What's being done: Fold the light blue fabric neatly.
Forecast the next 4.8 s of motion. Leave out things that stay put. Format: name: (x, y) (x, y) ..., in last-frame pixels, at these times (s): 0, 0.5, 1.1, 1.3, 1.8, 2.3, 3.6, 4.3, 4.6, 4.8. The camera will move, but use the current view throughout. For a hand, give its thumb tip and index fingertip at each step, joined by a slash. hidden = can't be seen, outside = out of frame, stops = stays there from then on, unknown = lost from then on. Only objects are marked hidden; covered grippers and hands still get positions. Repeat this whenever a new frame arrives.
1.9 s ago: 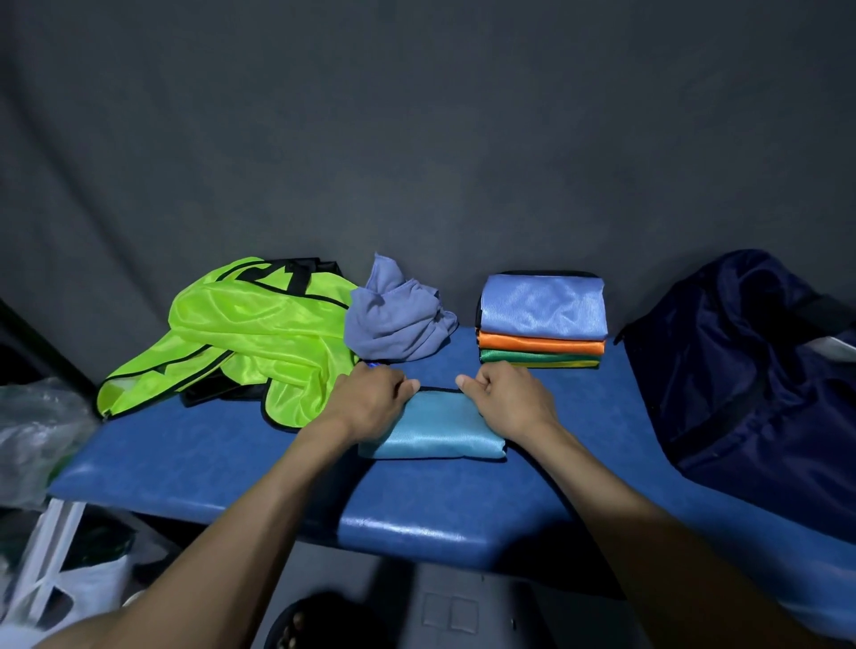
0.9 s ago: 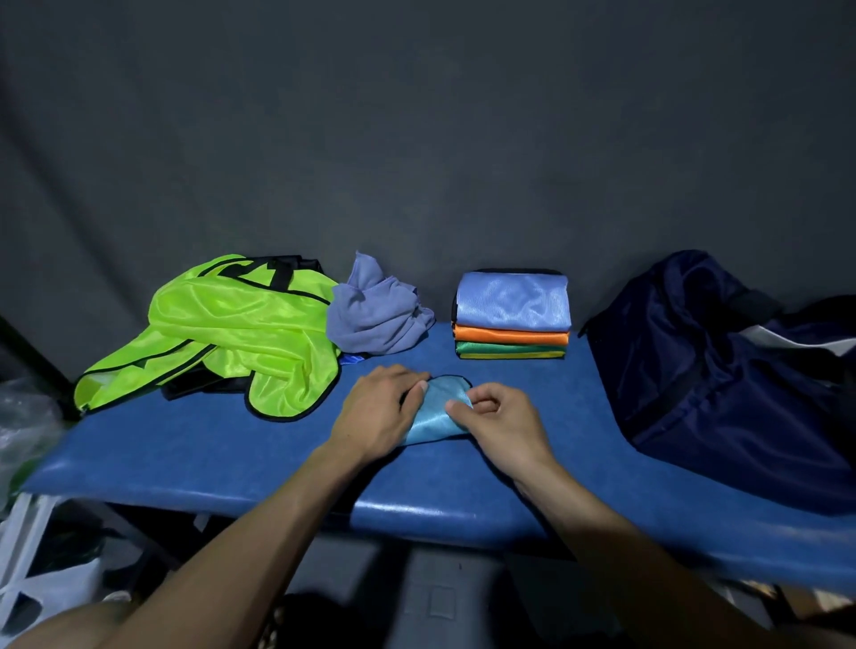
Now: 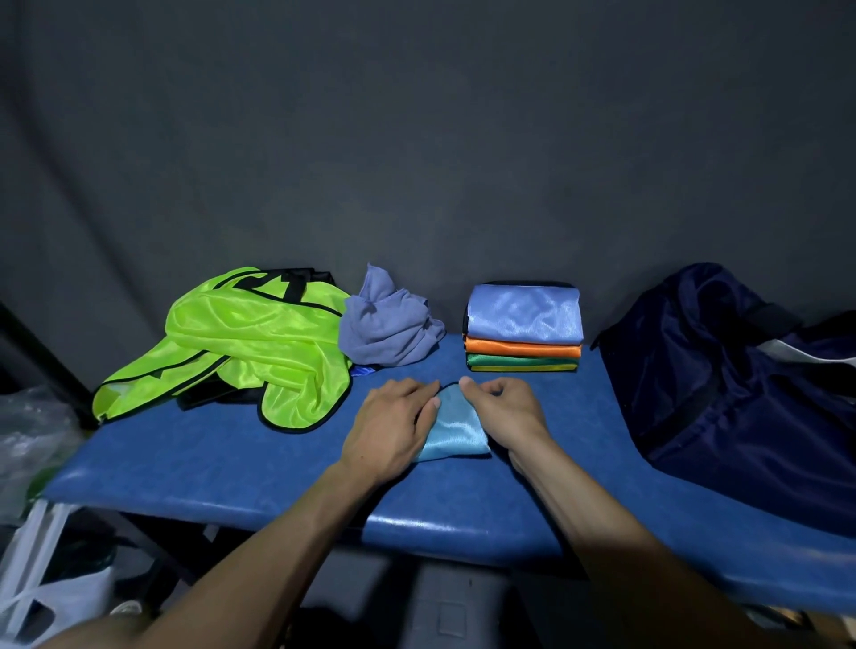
light blue satin fabric: (444, 426) (442, 428) (441, 428) (442, 428) (442, 426) (437, 426) (434, 421) (517, 407) (521, 399) (519, 399)
left hand: (434, 398)/(436, 385) (433, 398)/(434, 383) (435, 398)/(434, 382) (435, 398)/(435, 382) (436, 400)/(436, 382) (431, 390)/(439, 390) (413, 386)/(398, 415) (498, 365)/(494, 381) (473, 348)/(481, 361) (463, 351)/(457, 371)
right hand: (461, 375)/(474, 402) (472, 383)/(469, 392) (464, 385)/(466, 384) (465, 401)/(465, 393) (467, 388)/(476, 389) (480, 382)/(468, 381) (455, 364)/(452, 369) (555, 369)/(559, 370) (562, 363)/(577, 371) (562, 362)/(571, 368)

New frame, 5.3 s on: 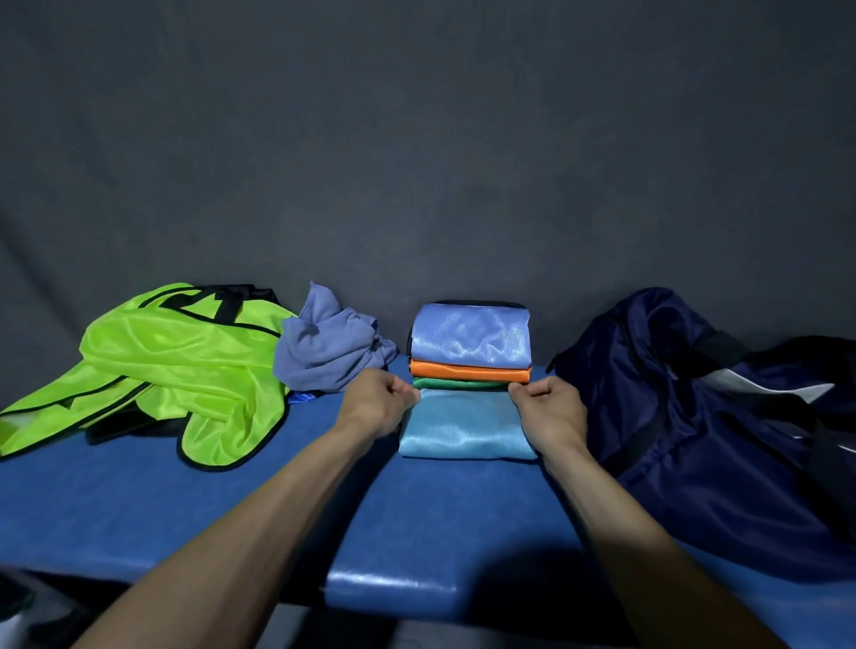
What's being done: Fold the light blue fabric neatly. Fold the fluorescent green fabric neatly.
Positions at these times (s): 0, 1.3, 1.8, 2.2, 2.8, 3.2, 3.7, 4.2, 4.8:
left hand: (416, 392)/(408, 408) (421, 386)/(413, 388) (451, 381)/(439, 391) (453, 381)/(436, 384) (475, 453)/(472, 398) (431, 444)/(469, 396) (446, 456)/(469, 400) (438, 442)/(437, 393) (436, 434)/(428, 394)
right hand: (514, 383)/(521, 396) (520, 393)/(524, 411) (522, 389)/(523, 401) (525, 387)/(527, 402) (524, 389)/(533, 398) (513, 397)/(527, 395) (505, 402)/(508, 396) (486, 437)/(482, 396) (485, 434)/(494, 394)

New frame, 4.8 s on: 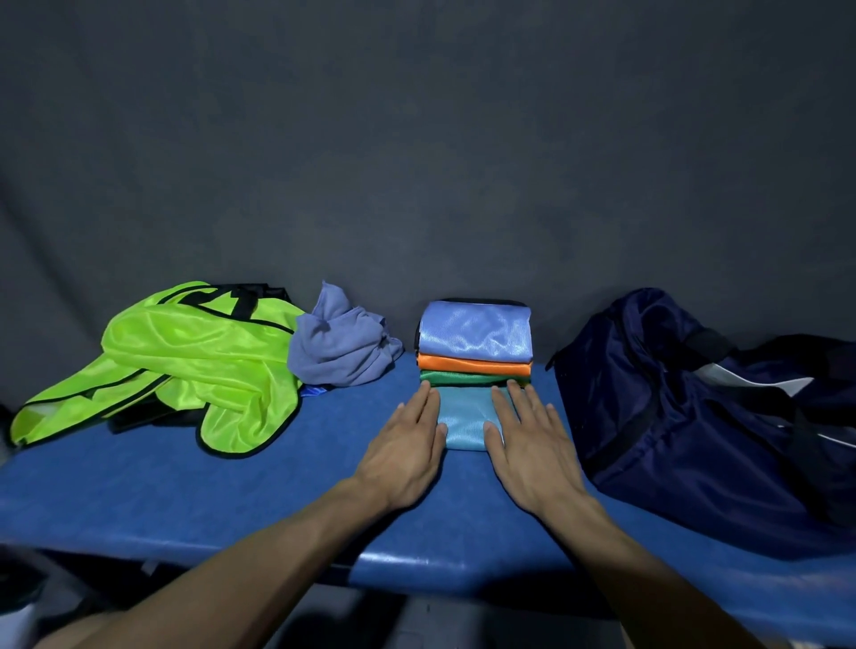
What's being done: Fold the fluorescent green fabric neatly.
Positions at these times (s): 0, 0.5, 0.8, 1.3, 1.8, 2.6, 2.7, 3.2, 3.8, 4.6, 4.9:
light blue satin fabric: (467, 419) (413, 420) (427, 438) stops
fluorescent green vest with black trim: (194, 360) (194, 360) (191, 355) (134, 348) (212, 451) (258, 440) (261, 426) (287, 465) (289, 485) (289, 486) (303, 511)
left hand: (444, 424)/(435, 388) (406, 412)/(416, 397) (273, 442)/(245, 416) outside (179, 325)/(199, 322) (224, 281)/(256, 268) (214, 271)/(241, 239) (234, 300)/(266, 271) (307, 363)/(325, 330) (301, 365)/(303, 351) (192, 313)/(174, 356)
right hand: (490, 423)/(497, 388) (441, 404)/(437, 390) (349, 408)/(348, 395) (291, 441)/(289, 411) (341, 378)/(316, 387) (296, 402)/(345, 376) (249, 458)/(298, 420) (357, 349)/(331, 353) (363, 358)/(363, 353) (392, 339)/(400, 354) (430, 330)/(423, 341)

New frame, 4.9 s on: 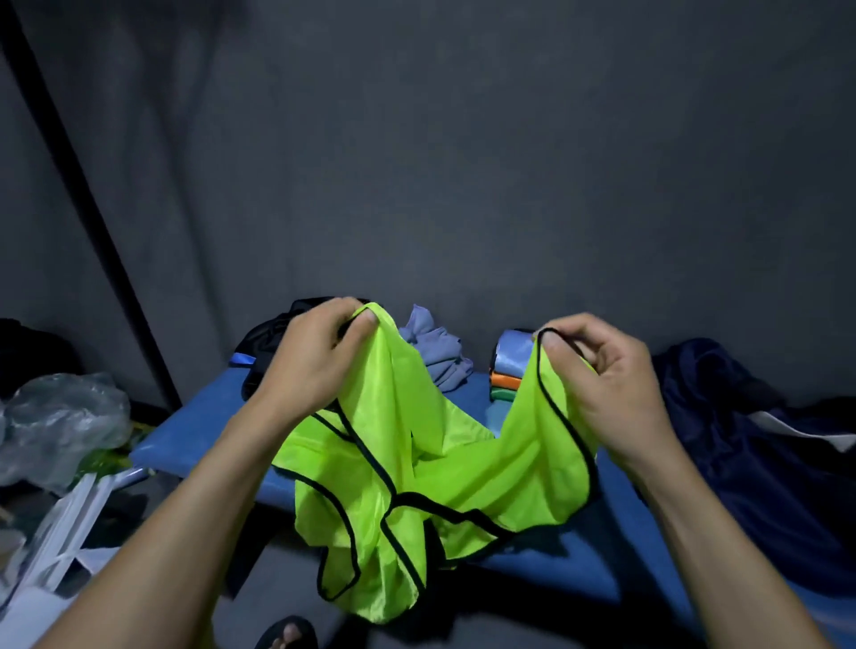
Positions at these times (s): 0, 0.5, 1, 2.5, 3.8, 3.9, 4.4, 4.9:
fluorescent green vest with black trim: (421, 468) (483, 465) (412, 482) (485, 485) (237, 644) (253, 648) outside (585, 631)
left hand: (371, 312)/(357, 339) (540, 31)/(505, 129) (451, 143)/(453, 165) (396, 371)/(400, 371) (351, 74)/(320, 102) (369, 95)/(319, 102) (559, 277)/(490, 282) (533, 318)/(520, 318)
right hand: (542, 340)/(541, 346) (555, 113)/(548, 149) (482, 197)/(473, 228) (547, 265)/(581, 283) (574, 385)/(555, 386) (602, 396)/(573, 396) (560, 338)/(664, 339) (632, 351)/(593, 368)

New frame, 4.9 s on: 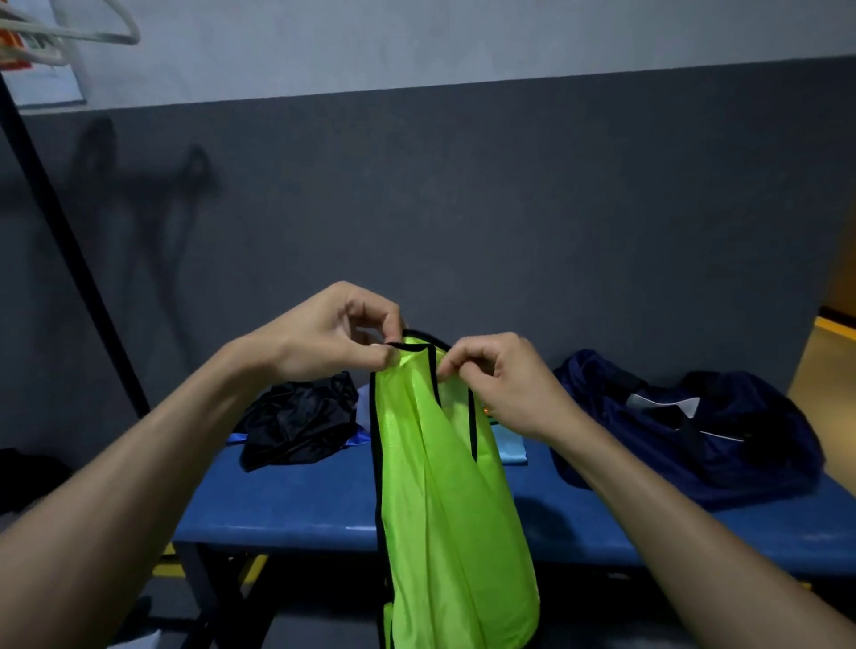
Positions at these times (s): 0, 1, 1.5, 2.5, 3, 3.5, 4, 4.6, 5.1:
fluorescent green vest with black trim: (448, 502) (407, 444) (405, 456) (404, 451) (445, 445) (450, 450) (445, 429) (422, 486) (437, 496)
left hand: (396, 358)/(389, 359) (378, 317)/(380, 326) (373, 331)/(364, 339) (335, 319)/(325, 325) (319, 342)/(320, 336) (329, 333)/(330, 327) (309, 311)/(314, 316) (426, 371)/(426, 373) (437, 368)/(436, 371)
right hand: (464, 366)/(440, 377) (399, 353)/(419, 359) (474, 399)/(506, 394) (519, 381)/(542, 397) (562, 318)/(557, 322) (572, 327)/(565, 310) (585, 296)/(578, 309) (440, 366)/(435, 373) (446, 370)/(439, 377)

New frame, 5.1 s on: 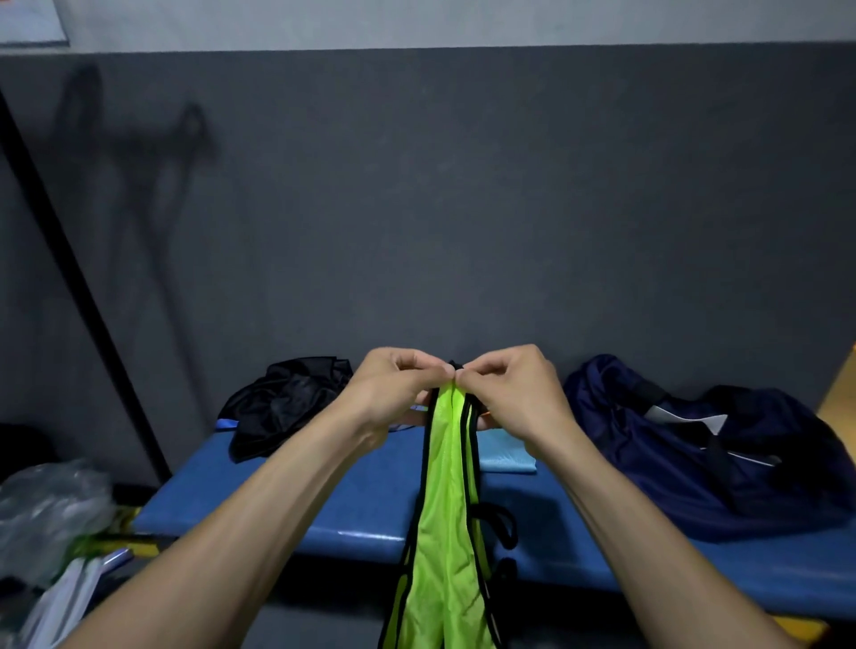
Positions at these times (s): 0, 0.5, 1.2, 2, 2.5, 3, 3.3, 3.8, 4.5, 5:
fluorescent green vest with black trim: (445, 522) (453, 514) (501, 507) (449, 493) (502, 493) (480, 499) (476, 498) (457, 492) (448, 501) (463, 508)
left hand: (452, 374)/(450, 377) (412, 393)/(438, 388) (476, 408)/(472, 406) (405, 398)/(388, 377) (439, 411)/(434, 398) (436, 408)/(444, 393) (424, 430)/(414, 413) (384, 382)/(382, 362) (384, 377)/(386, 364) (393, 419)/(384, 403)
right hand: (463, 377)/(454, 384) (467, 384)/(465, 387) (503, 343)/(487, 348) (519, 362)/(503, 357) (522, 327)/(505, 321) (511, 338)/(494, 333) (514, 343)/(499, 341) (504, 352)/(492, 355) (507, 346)/(498, 364) (506, 335)/(499, 353)

